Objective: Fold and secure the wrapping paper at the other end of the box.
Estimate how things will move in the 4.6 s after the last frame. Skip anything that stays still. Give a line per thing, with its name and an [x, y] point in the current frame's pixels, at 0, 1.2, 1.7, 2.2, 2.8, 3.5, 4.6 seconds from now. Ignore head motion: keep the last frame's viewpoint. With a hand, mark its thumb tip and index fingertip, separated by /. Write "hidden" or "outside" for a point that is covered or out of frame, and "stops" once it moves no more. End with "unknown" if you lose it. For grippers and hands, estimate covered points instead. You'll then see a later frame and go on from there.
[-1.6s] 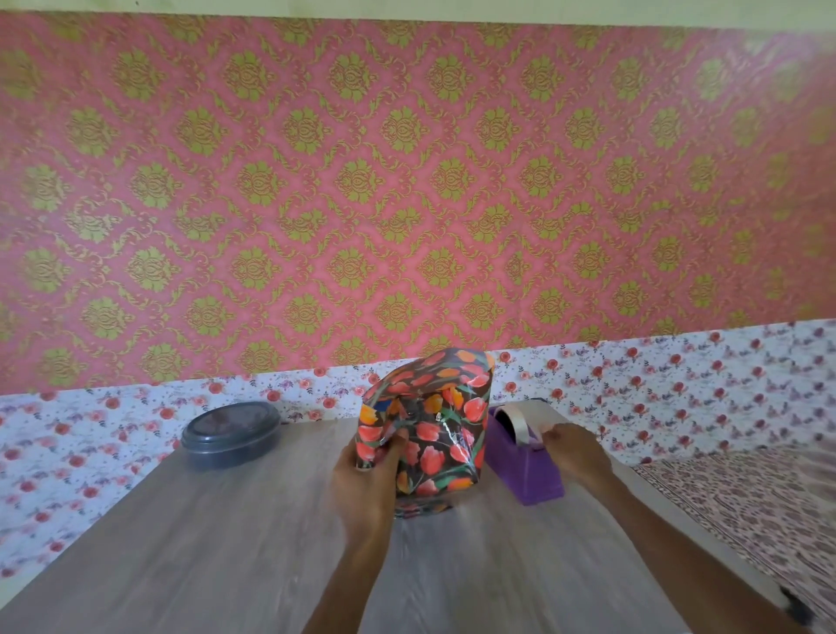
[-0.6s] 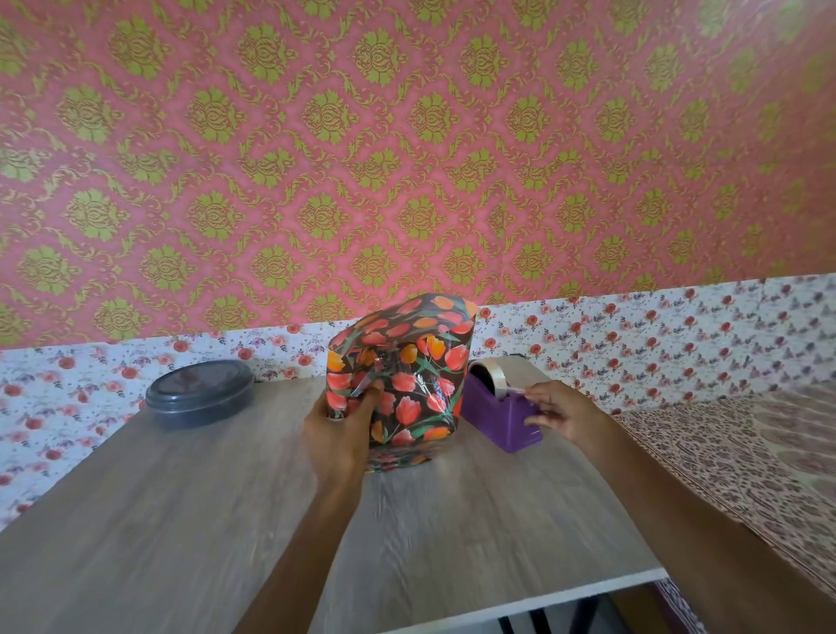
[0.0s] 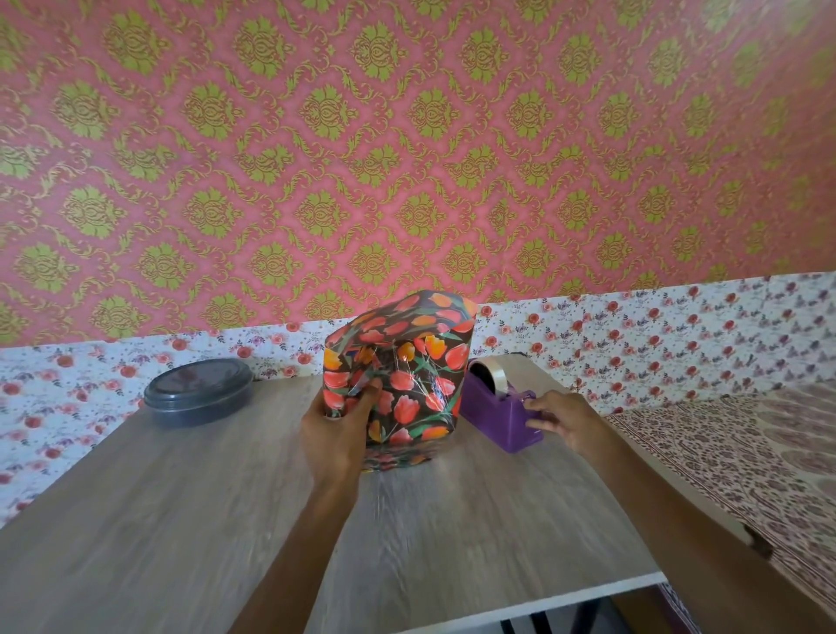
piece of clear tape: [520, 395] [389, 353] hidden hidden hidden hidden hidden
left hand: [373, 380]/[356, 383] [370, 376]/[363, 382] [369, 380]/[363, 387] [368, 381]/[363, 384] [369, 377]/[361, 377] [367, 378]/[363, 383] [330, 337]/[326, 343]
right hand: [523, 410]/[527, 406] [375, 356]/[405, 347] [380, 344]/[397, 346] [391, 345]/[397, 337] [394, 343]/[402, 337] [389, 368]/[373, 352] [440, 343]/[449, 347]

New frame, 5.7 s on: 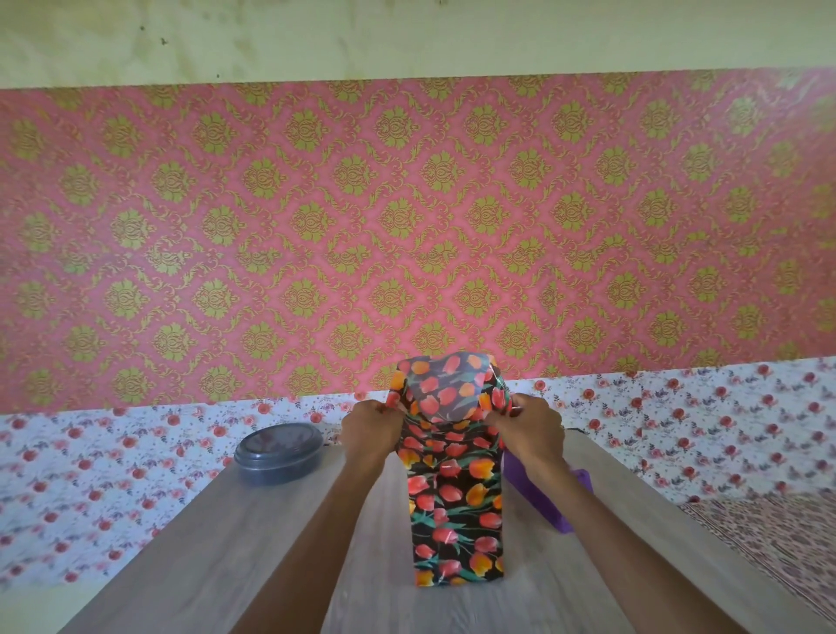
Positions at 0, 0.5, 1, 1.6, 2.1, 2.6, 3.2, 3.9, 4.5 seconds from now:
box wrapped in tulip-print paper: [453, 473] [454, 472] [447, 472] [452, 473] [450, 478] [453, 478] [447, 491] [447, 500] [446, 503]
left hand: [394, 406]/[397, 423] [395, 407]/[400, 426] [398, 389]/[398, 407] [455, 431]/[465, 435] [455, 432]/[464, 424] [402, 394]/[409, 344] [381, 417]/[399, 409] [408, 446]/[420, 433] [412, 438]/[419, 439]
right hand: [486, 411]/[498, 422] [480, 431]/[491, 438] [477, 433]/[488, 441] [495, 399]/[498, 411] [509, 408]/[496, 408] [504, 409]/[495, 400] [512, 432]/[493, 424] [461, 432]/[453, 433] [435, 444]/[444, 439]

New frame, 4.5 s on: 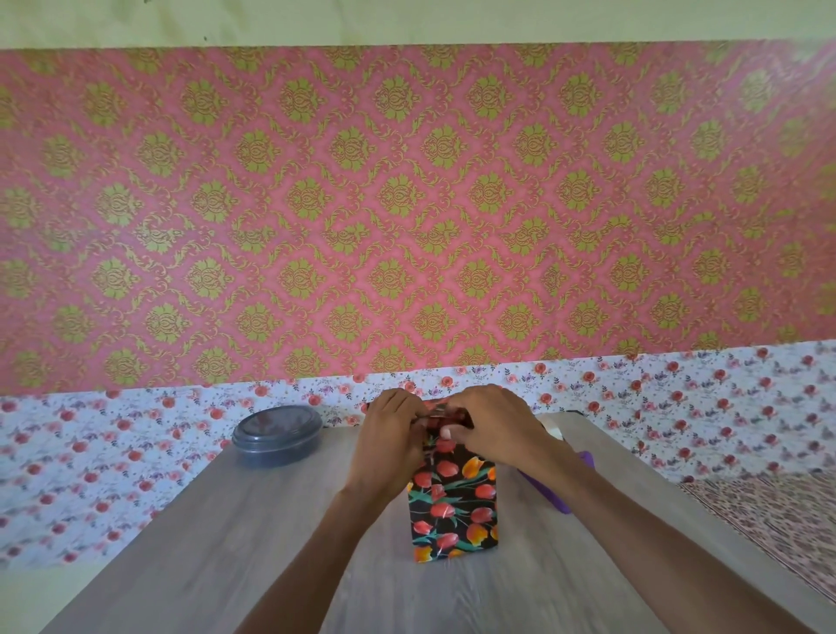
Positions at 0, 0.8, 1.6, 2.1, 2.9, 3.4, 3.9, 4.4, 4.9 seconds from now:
box wrapped in tulip-print paper: [452, 486] [451, 486] [451, 485] [450, 482] [451, 482] [451, 483] [455, 461] stops
left hand: [416, 421]/[424, 422] [436, 432]/[434, 430] [429, 430]/[429, 430] [430, 429]/[433, 436] [426, 441]/[435, 436] [434, 467]/[442, 452] [437, 450]/[444, 446] [410, 419]/[382, 422] [414, 425]/[396, 423]
right hand: [440, 427]/[449, 421] [467, 442]/[453, 429] [472, 443]/[447, 425] [462, 426]/[449, 416] [486, 458]/[459, 441] [482, 451]/[472, 455] [477, 431]/[476, 436] [482, 450]/[479, 447] [513, 418]/[526, 424]

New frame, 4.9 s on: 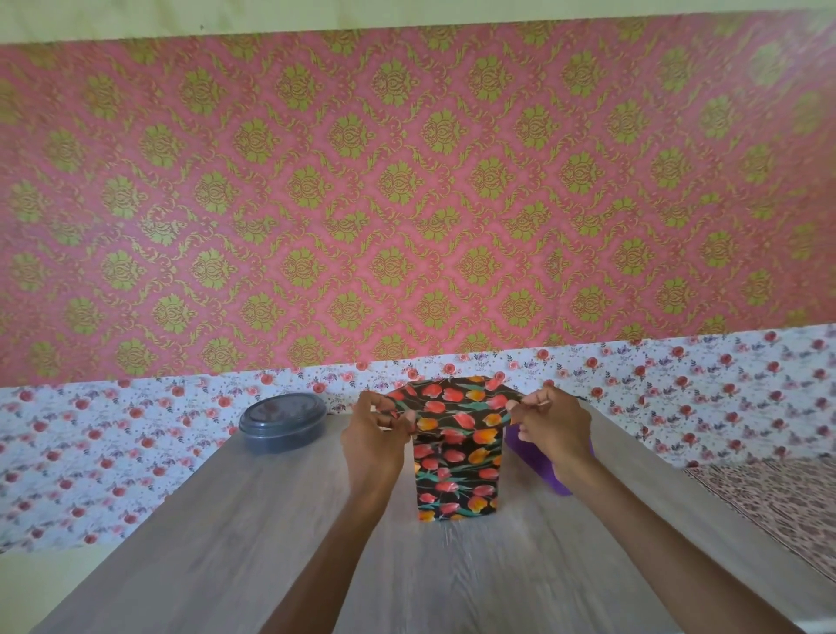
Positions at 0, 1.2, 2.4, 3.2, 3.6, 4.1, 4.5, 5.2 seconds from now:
box wrapped in tulip-print paper: [457, 446] [455, 445] [462, 467] [469, 467] [470, 465] stops
left hand: [410, 409]/[393, 407] [403, 396]/[407, 396] [424, 387]/[410, 374] [457, 420]/[444, 365] [458, 413]/[445, 373] [415, 389]/[412, 375] [413, 388]/[410, 384] [398, 381]/[401, 378]
right hand: [510, 403]/[522, 408] [502, 391]/[519, 391] [506, 395]/[503, 388] [523, 402]/[513, 397] [532, 380]/[522, 373] [532, 384]/[530, 372] [529, 372]/[526, 370] [522, 378]/[522, 370]

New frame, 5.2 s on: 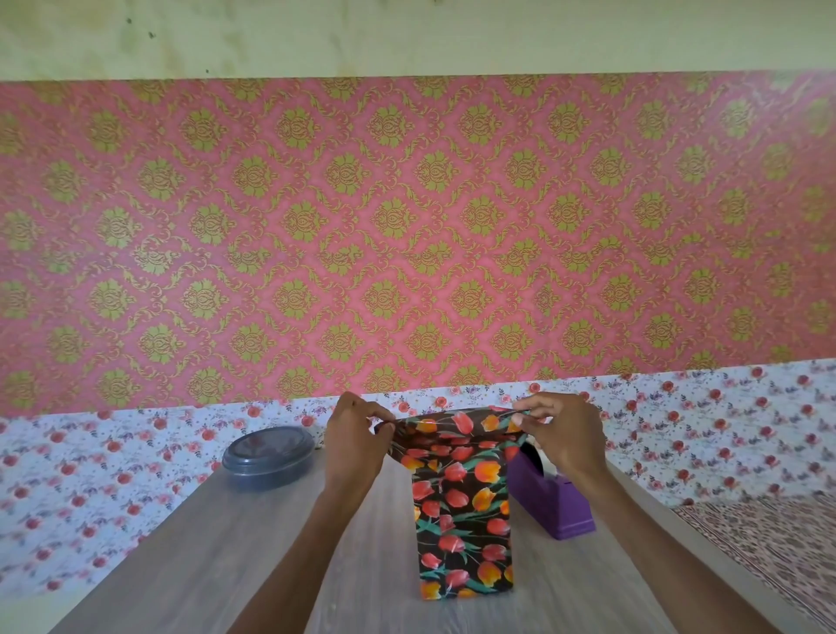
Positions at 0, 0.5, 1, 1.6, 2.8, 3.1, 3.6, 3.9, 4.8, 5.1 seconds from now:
box wrapped in tulip-print paper: [461, 503] [462, 503] [463, 505] [464, 511] [467, 520] [464, 520] [459, 515] [463, 514] stops
left hand: [388, 419]/[391, 416] [428, 420]/[426, 405] [403, 414]/[416, 416] [436, 462]/[436, 449] [473, 461]/[475, 444] [455, 447]/[463, 458] [435, 441]/[446, 436] [437, 437]/[445, 440] [438, 426]/[447, 416] [443, 441]/[454, 444]
right hand: [514, 416]/[513, 409] [513, 411]/[514, 405] [534, 428]/[530, 419] [547, 452]/[526, 437] [549, 480]/[521, 464] [509, 427]/[495, 438] [474, 437]/[473, 440] [472, 444]/[473, 444] [474, 429]/[465, 435] [486, 427]/[484, 438]

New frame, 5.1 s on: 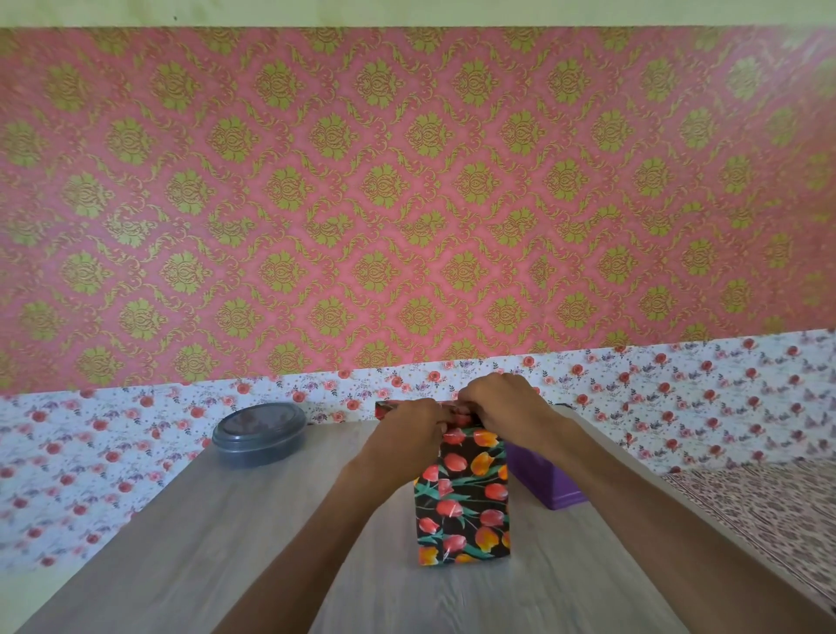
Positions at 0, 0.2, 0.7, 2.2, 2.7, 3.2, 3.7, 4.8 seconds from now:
box wrapped in tulip-print paper: [461, 488] [462, 489] [462, 483] [465, 482] [464, 486] [463, 486] [464, 486] [483, 484]
left hand: [438, 415]/[449, 418] [448, 418]/[463, 413] [451, 419]/[457, 434] [463, 417]/[461, 412] [451, 411]/[433, 415] [409, 410]/[420, 407] [436, 406]/[448, 399] [489, 445]/[493, 417]
right hand: [482, 401]/[480, 412] [477, 403]/[471, 412] [493, 421]/[470, 407] [488, 402]/[461, 400] [502, 412]/[472, 416] [500, 418]/[466, 414] [490, 417]/[464, 409] [531, 396]/[525, 389]

